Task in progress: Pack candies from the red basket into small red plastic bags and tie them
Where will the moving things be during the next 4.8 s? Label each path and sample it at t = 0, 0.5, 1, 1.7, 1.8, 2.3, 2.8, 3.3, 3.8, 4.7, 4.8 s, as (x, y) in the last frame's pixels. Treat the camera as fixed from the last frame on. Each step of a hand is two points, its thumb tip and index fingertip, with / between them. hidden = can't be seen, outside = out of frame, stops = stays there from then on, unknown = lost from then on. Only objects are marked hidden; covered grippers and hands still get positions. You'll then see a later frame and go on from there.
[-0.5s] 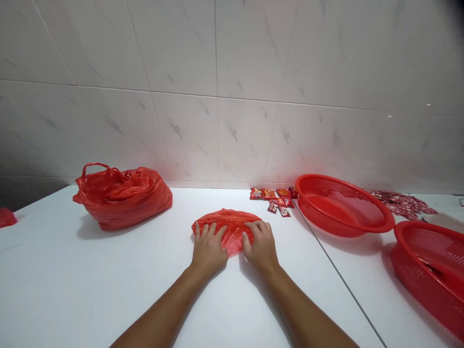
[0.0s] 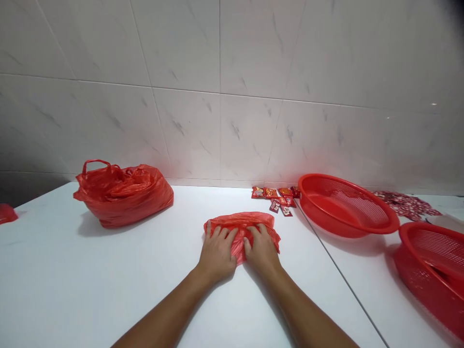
left hand: (230, 255)/(239, 231) (230, 247)/(237, 230) (234, 242)/(241, 230) (235, 249)/(248, 241) (239, 247)/(249, 247) (228, 245)/(225, 251) (229, 249)/(231, 241) (232, 255)/(238, 242) (227, 232)/(232, 228) (232, 242)/(240, 235) (232, 242)/(240, 235)

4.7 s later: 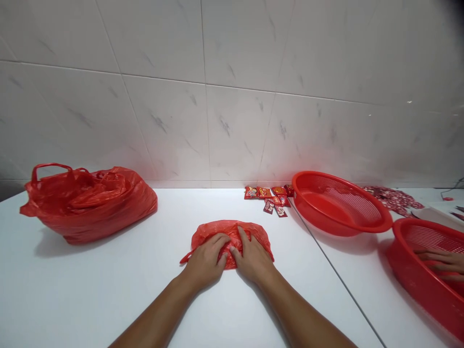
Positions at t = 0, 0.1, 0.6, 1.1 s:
right hand: (233, 247)/(242, 226) (234, 244)/(242, 227) (236, 248)/(243, 224) (233, 257)/(239, 233)

